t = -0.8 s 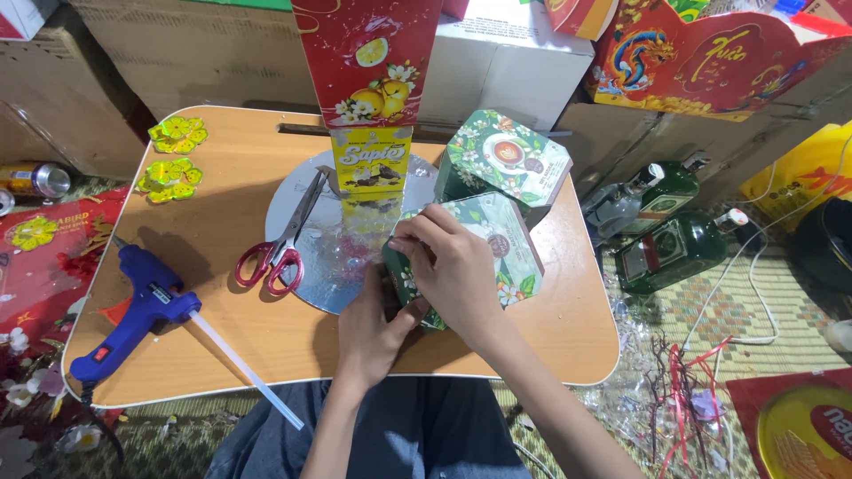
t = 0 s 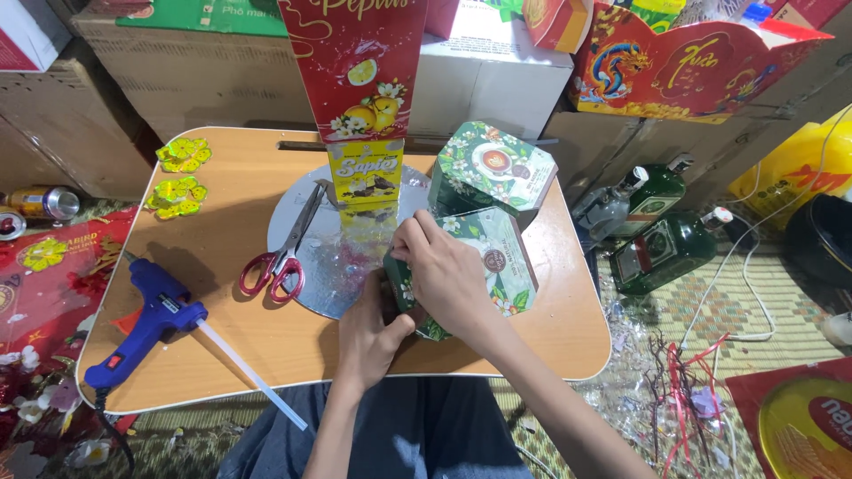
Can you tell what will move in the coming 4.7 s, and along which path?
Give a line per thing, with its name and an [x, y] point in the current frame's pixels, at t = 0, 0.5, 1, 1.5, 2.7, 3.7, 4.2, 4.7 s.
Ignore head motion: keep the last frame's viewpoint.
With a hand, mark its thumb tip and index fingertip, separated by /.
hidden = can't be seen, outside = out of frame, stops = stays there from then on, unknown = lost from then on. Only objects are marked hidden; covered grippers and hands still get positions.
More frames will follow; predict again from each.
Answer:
right hand: [397, 245]/[406, 249] [412, 251]/[415, 263] [405, 262]/[408, 268] [392, 274]/[401, 234] [394, 261]/[402, 253] [397, 266]/[407, 264] [389, 256]/[399, 259] [389, 255]/[408, 264]

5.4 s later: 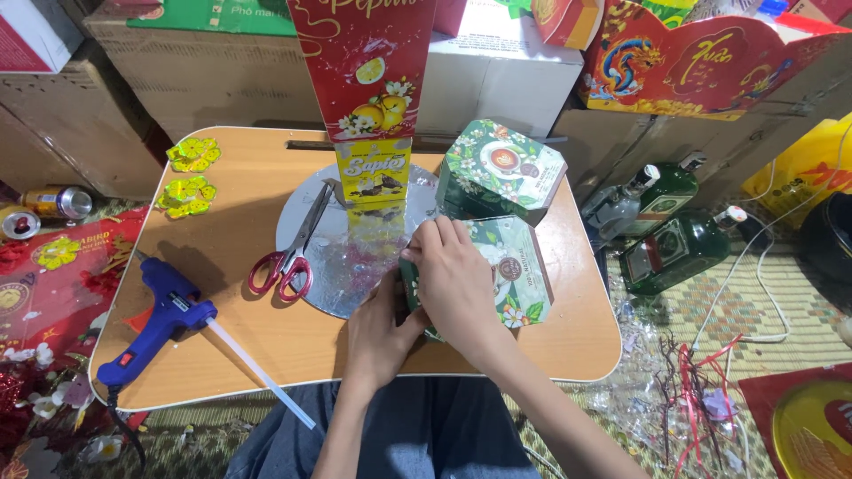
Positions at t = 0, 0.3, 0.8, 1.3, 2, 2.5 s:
left hand: [433, 315]/[412, 280] [435, 305]/[410, 279] [413, 290]/[396, 281] [414, 293]/[399, 286] [414, 294]/[401, 286] [416, 294]/[393, 331]
right hand: [404, 249]/[422, 253] [444, 254]/[453, 285] [443, 334]/[468, 322] [428, 346]/[426, 315] [428, 345]/[449, 340] [491, 276]/[495, 251]

